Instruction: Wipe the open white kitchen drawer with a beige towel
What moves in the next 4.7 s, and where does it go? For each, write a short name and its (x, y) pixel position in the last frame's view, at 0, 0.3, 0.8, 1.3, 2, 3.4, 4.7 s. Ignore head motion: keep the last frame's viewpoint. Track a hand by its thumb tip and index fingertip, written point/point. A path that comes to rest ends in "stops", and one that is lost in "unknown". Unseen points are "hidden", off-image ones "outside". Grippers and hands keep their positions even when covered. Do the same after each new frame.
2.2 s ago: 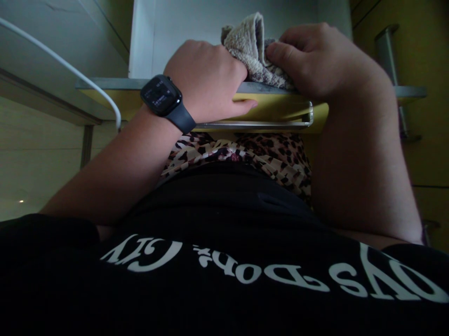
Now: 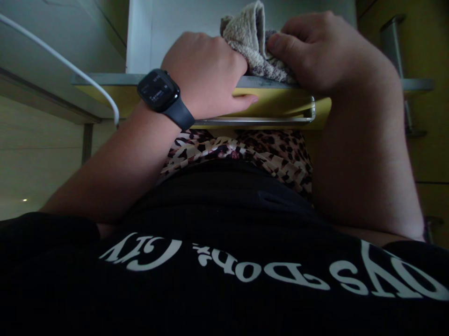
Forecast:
right hand: (271, 43)/(291, 60) (271, 43)/(288, 62) (270, 44)/(279, 65) (268, 44)/(279, 66) (270, 41)/(290, 61) (270, 41)/(285, 64) (270, 44)/(285, 64)

